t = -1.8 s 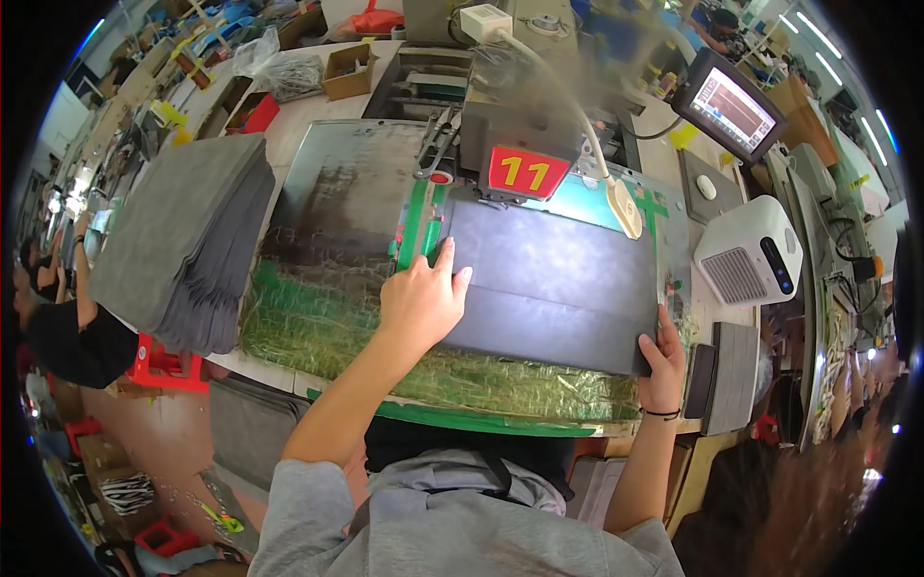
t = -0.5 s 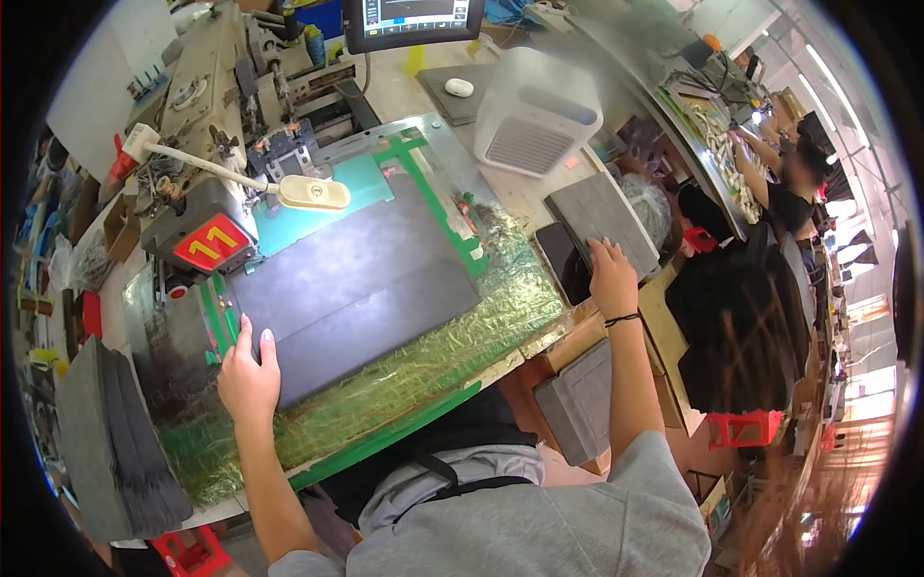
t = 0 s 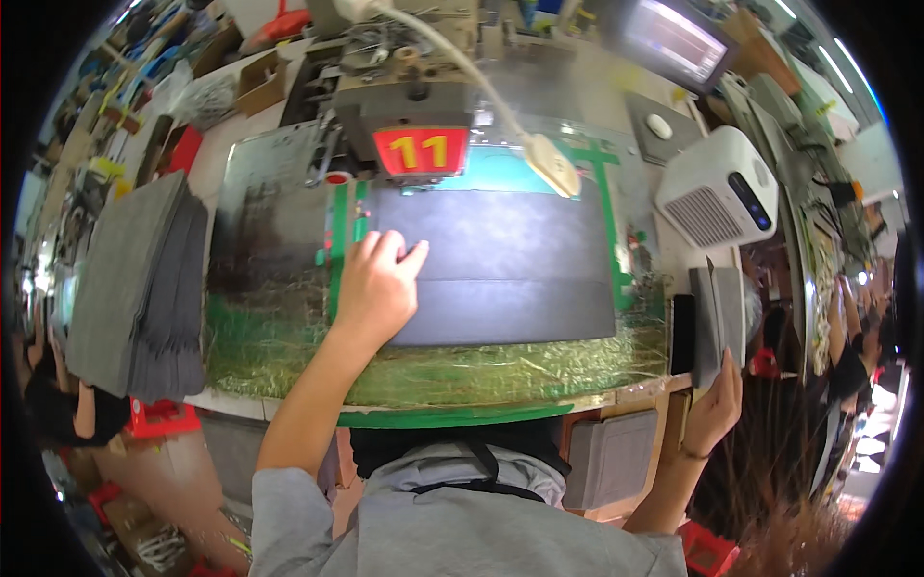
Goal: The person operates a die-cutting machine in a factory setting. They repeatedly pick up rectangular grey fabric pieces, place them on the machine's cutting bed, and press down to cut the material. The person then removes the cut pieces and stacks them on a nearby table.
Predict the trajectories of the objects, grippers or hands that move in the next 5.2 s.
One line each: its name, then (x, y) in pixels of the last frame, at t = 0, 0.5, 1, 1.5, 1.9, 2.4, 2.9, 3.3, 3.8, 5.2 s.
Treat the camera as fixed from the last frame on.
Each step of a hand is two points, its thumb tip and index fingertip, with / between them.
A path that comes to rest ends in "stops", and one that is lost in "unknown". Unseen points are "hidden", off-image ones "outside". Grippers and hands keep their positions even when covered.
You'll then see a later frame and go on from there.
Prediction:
large grey fabric panel: (494, 267) (477, 267) (477, 267) (493, 272) (486, 270) (480, 269) (452, 271) (429, 272) (403, 273) (400, 265)
small grey fabric panel: (718, 320) (496, 258) (490, 254) (504, 256) (499, 256) (490, 255) (457, 255) (431, 256) (397, 257) (395, 250)
left hand: (415, 270)/(424, 242) (408, 271)/(432, 242) (402, 272)/(423, 239) (408, 278)/(419, 240) (413, 283)/(422, 235) (406, 279)/(415, 235) (364, 278)/(383, 237) (336, 278)/(359, 238) (315, 278)/(327, 240) (315, 281)/(321, 238)
right hand: (715, 375)/(722, 348) (588, 316)/(564, 284) (593, 311)/(565, 273) (594, 273)/(562, 241) (590, 270)/(563, 237) (566, 278)/(556, 237) (538, 284)/(525, 238) (511, 282)/(500, 237) (485, 274)/(467, 237) (475, 269)/(462, 237)

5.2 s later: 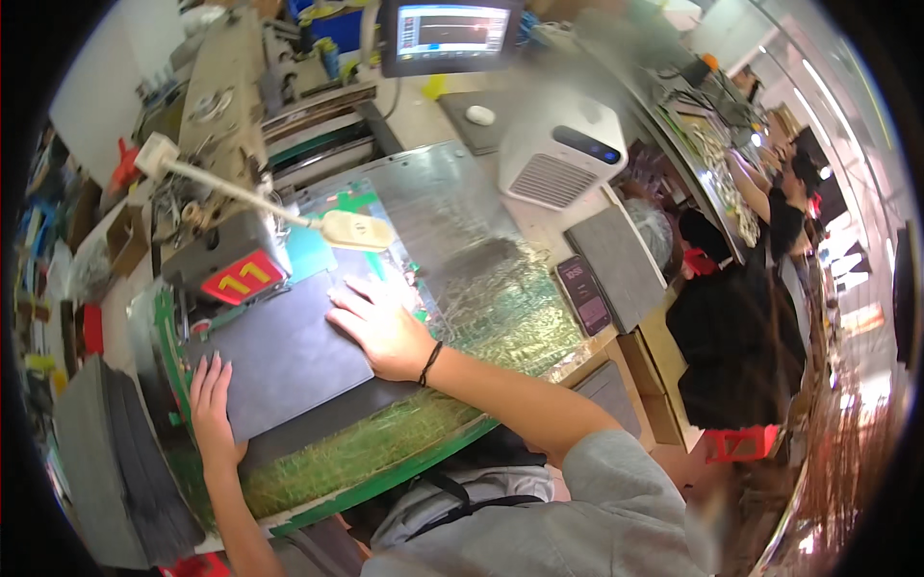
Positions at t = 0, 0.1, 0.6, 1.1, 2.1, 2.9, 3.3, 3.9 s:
large grey fabric panel: (296, 361) (301, 358) (323, 338) (349, 332) (380, 321) (376, 332) (374, 323) (504, 436)
small grey fabric panel: (286, 351) (290, 345) (317, 328) (347, 316) (380, 305) (368, 323) (372, 309) (510, 424)
left hand: (238, 403)/(225, 365) (240, 400)/(227, 360) (277, 392)/(258, 343) (299, 376)/(285, 331) (324, 364)/(313, 319) (290, 424)/(284, 403) (282, 424)/(288, 411) (461, 544)/(449, 524)
right hand: (360, 336)/(334, 313) (364, 332)/(338, 309) (402, 307)/(371, 292) (420, 306)/(401, 280) (452, 293)/(433, 266) (582, 326)/(590, 314) (582, 341)/(584, 328) (583, 460)/(575, 414)

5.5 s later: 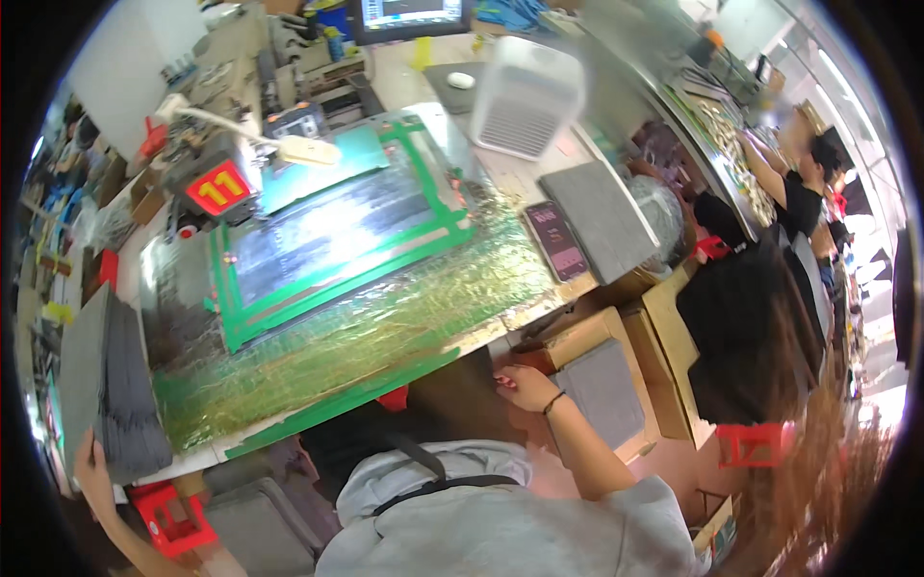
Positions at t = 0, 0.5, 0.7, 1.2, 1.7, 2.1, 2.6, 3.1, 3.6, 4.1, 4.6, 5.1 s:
large grey fabric panel: (87, 375) (103, 394) (272, 413) (325, 340) (335, 265) (335, 256) (337, 259) (343, 266) (342, 251) (346, 248) (324, 264) (324, 264)
small grey fabric panel: (599, 218) (599, 218) (599, 218) (599, 218) (599, 218) (599, 218) (599, 218) (599, 218) (602, 212) (609, 218) (330, 260) (325, 248)
left hand: (90, 447)/(87, 438) (83, 483)/(85, 471) (316, 446)/(313, 443) (255, 386)/(229, 358) (273, 300)/(258, 279) (270, 294)/(257, 278) (265, 291)/(252, 276) (259, 292)/(246, 278) (270, 280)/(259, 269) (279, 279)/(262, 268) (294, 291)/(297, 263) (272, 300)/(284, 256)
right hand: (498, 389)/(494, 377) (393, 435)/(374, 412) (362, 443)/(332, 410) (459, 368)/(450, 318) (454, 262)/(460, 226) (447, 241)/(456, 209) (441, 239)/(442, 204) (524, 220)/(525, 211) (596, 253)/(587, 216) (652, 243)/(649, 220) (424, 289)/(394, 276) (442, 259)/(403, 236)

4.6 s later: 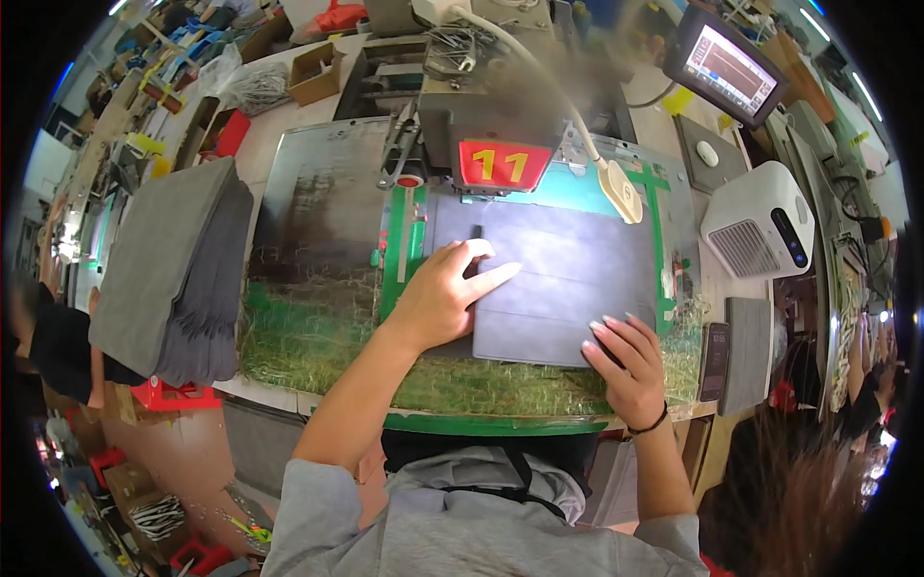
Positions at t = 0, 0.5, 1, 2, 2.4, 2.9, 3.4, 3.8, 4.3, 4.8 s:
large grey fabric panel: (537, 281) (537, 281) (537, 283) (537, 283) (535, 283) (511, 283) (481, 282) (455, 280) (430, 280) (422, 279)
small grey fabric panel: (556, 291) (548, 269) (551, 270) (551, 272) (547, 269) (516, 270) (485, 266) (452, 265) (425, 263) (418, 262)
left hand: (486, 288)/(508, 265) (452, 281)/(490, 243) (455, 280)/(487, 241) (449, 281)/(482, 240) (446, 277)/(476, 239) (406, 274)/(441, 238) (371, 272)/(406, 236) (360, 266)/(382, 234) (332, 262)/(352, 232) (330, 260)/(350, 231)
right hand: (613, 357)/(599, 335) (632, 331)/(615, 292) (635, 329)/(614, 289) (628, 290)/(608, 255) (617, 294)/(605, 256) (586, 300)/(576, 255) (563, 296)/(547, 252) (543, 290)/(524, 249) (511, 287)/(493, 246) (514, 283)/(489, 244)

